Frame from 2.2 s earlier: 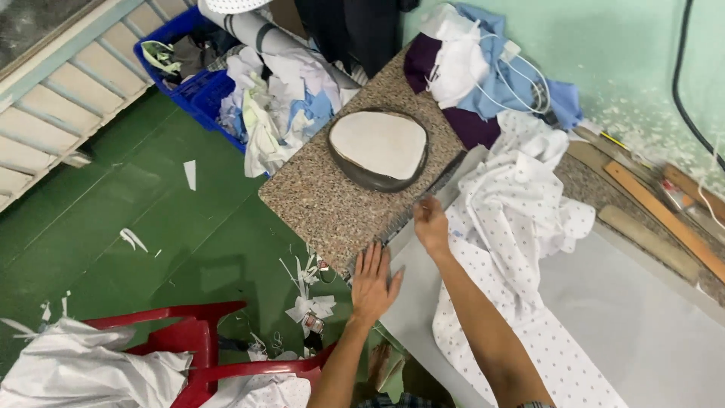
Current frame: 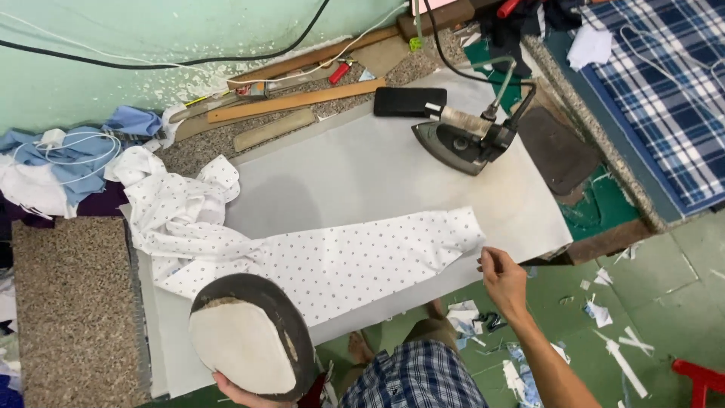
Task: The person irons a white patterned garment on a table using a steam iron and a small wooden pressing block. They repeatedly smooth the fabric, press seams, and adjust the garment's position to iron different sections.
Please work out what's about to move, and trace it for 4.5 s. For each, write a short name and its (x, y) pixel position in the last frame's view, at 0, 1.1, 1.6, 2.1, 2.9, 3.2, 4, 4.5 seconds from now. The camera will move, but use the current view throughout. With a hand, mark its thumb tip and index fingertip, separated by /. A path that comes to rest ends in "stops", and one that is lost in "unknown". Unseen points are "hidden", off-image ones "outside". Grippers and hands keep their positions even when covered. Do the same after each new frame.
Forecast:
oval pressing pad with white top and dark rim: hidden outside (312, 328) (325, 311) stops
white patterned shirt: (266, 255) (254, 279) (253, 256) (293, 249) (285, 249) (287, 247) (286, 250) (283, 236)
right hand: (483, 253)/(481, 247) (361, 208)/(364, 223) (470, 211)/(460, 220) (484, 192)/(484, 188) (436, 254)/(442, 264) (449, 232)/(469, 237) (512, 211)/(525, 226) (550, 202)/(554, 216)

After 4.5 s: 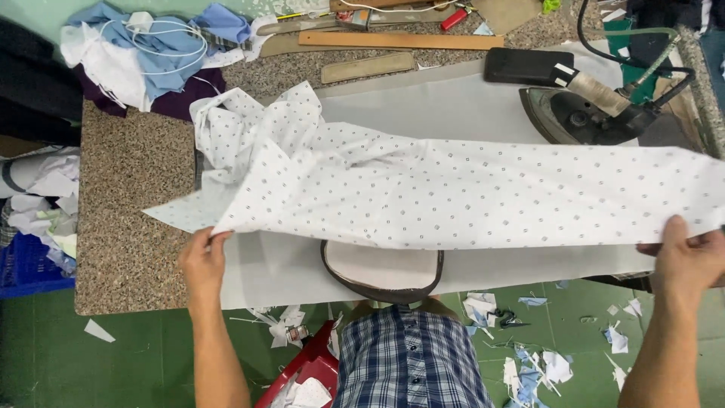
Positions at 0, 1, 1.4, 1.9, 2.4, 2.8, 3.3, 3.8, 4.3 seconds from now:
white patterned shirt: (368, 181) (376, 195) (372, 197) (368, 196) (364, 196) (368, 200) (367, 197) (367, 202) (364, 202)
left hand: (223, 234)/(223, 229) (378, 248)/(380, 244) (412, 284)/(400, 243) (420, 285)/(414, 244) (402, 278)/(396, 242) (392, 275)/(383, 248) (391, 252)/(391, 248) (400, 278)/(387, 244) (371, 265)/(354, 229)
right hand: (676, 217)/(672, 233) (674, 188)/(684, 219) (644, 204)/(644, 225) (549, 222)/(558, 225) (525, 235)/(527, 246) (545, 220)/(543, 234) (558, 205)/(556, 224) (529, 239)/(532, 252) (529, 238)/(534, 250)

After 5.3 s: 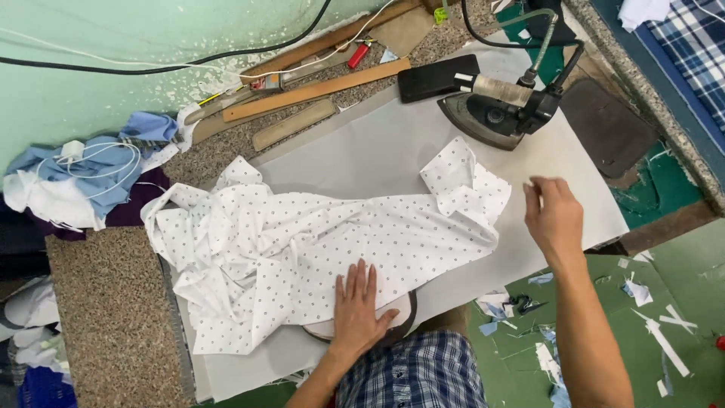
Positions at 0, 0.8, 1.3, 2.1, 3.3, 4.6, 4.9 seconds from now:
white patterned shirt: (323, 244) (307, 247) stops
steam iron: (498, 113) (547, 156) (552, 163) (348, 328) (305, 332) (326, 317) (314, 322)
left hand: (399, 306)/(371, 264) (466, 235)/(426, 216) (465, 306)/(428, 283) (259, 342)/(239, 327) (251, 337)/(247, 326) (313, 335)/(287, 321) (311, 341)/(283, 330)
right hand: (527, 188)/(531, 180) (533, 154)/(538, 128) (547, 161)/(547, 142) (330, 330)/(335, 299) (280, 334)/(300, 311) (312, 329)/(327, 306) (295, 326)/(313, 306)

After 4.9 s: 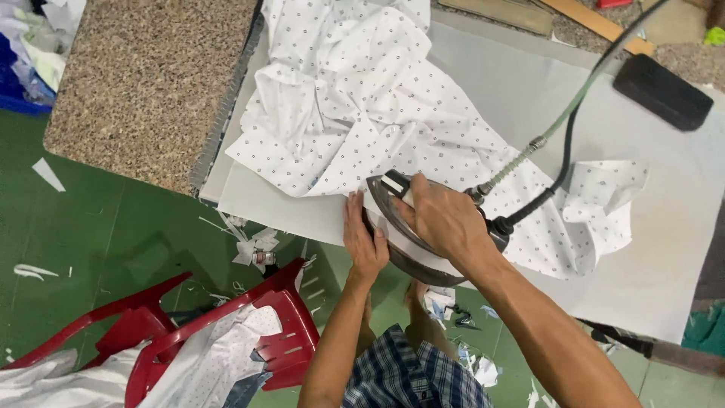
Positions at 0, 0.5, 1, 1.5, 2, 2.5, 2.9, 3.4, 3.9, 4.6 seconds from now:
steam iron: (425, 218) (455, 237) (439, 230) (448, 240) (467, 254) (565, 307) outside outside (713, 209) (556, 253)
black rectangular pressing block: (663, 93) (663, 93) (663, 93) (663, 93) (663, 93) (663, 93) (663, 93) (658, 94) (560, 101) (396, 216)
left hand: (379, 229)/(357, 198) (378, 231)/(364, 199) (376, 231)/(360, 198) (376, 233)/(373, 201) (374, 232)/(376, 202) (384, 225)/(371, 198) (636, 127)/(643, 92) (649, 119)/(678, 90) (558, 131)/(576, 95) (398, 242)/(418, 215)
right hand: (400, 206)/(424, 201) (431, 217)/(451, 219) (416, 214)/(437, 210) (423, 217)/(444, 218) (448, 231)/(466, 234) (538, 294)/(550, 285) outside (721, 247)/outside (717, 197)/(719, 196) (570, 234)/(585, 209)

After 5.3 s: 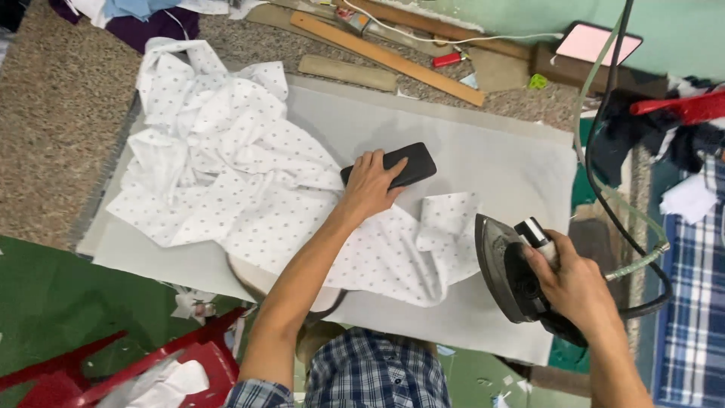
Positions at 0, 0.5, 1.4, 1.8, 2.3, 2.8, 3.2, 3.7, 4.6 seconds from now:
steam iron: (527, 272) (529, 205) (412, 216) (303, 254) (300, 247) (298, 244) (304, 249) (291, 244) (420, 249)
black rectangular pressing block: (390, 169) (425, 151) stops
left hand: (401, 186)/(403, 158) (410, 188)/(413, 162) (248, 297)/(222, 277) (291, 276)/(253, 259) (297, 277)/(250, 258) (298, 277)/(246, 259) (299, 278)/(255, 259) (298, 279)/(254, 259) (298, 287)/(248, 270)
right hand: (527, 250)/(545, 235) (529, 199)/(547, 180) (412, 209)/(415, 172) (280, 252)/(299, 229) (273, 239)/(295, 230) (273, 240)/(295, 226) (281, 243)/(303, 231) (267, 237)/(291, 223) (396, 238)/(421, 220)

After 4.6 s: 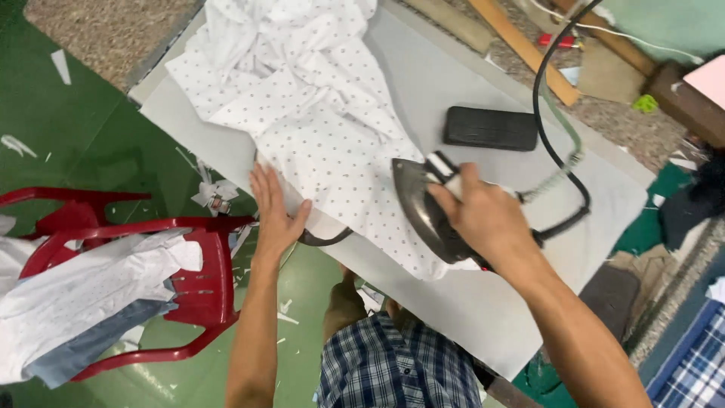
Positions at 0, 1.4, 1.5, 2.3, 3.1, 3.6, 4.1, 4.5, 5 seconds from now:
white patterned shirt: (323, 125) (323, 125) (323, 125) (323, 125) (323, 125) (324, 119) (302, 117) (302, 122) (309, 120)
steam iron: (447, 210) (574, 219) stops
black rectangular pressing block: (491, 128) (491, 122) (478, 121) (312, 166) (458, 105) stops
left hand: (312, 204)/(273, 167) (292, 389)/(373, 377) (270, 298)/(307, 288) (310, 196)/(273, 151) (293, 198)/(268, 156) (247, 141)/(265, 128) (193, 85)/(213, 63) (291, 179)/(303, 152) (296, 186)/(305, 153)
right hand: (428, 189)/(460, 183) (490, 150)/(482, 101) (472, 139)/(476, 92) (316, 192)/(316, 168) (440, 123)/(457, 98) (367, 247)/(374, 225) (372, 250)/(374, 230) (406, 255)/(405, 238) (407, 262)/(407, 241)

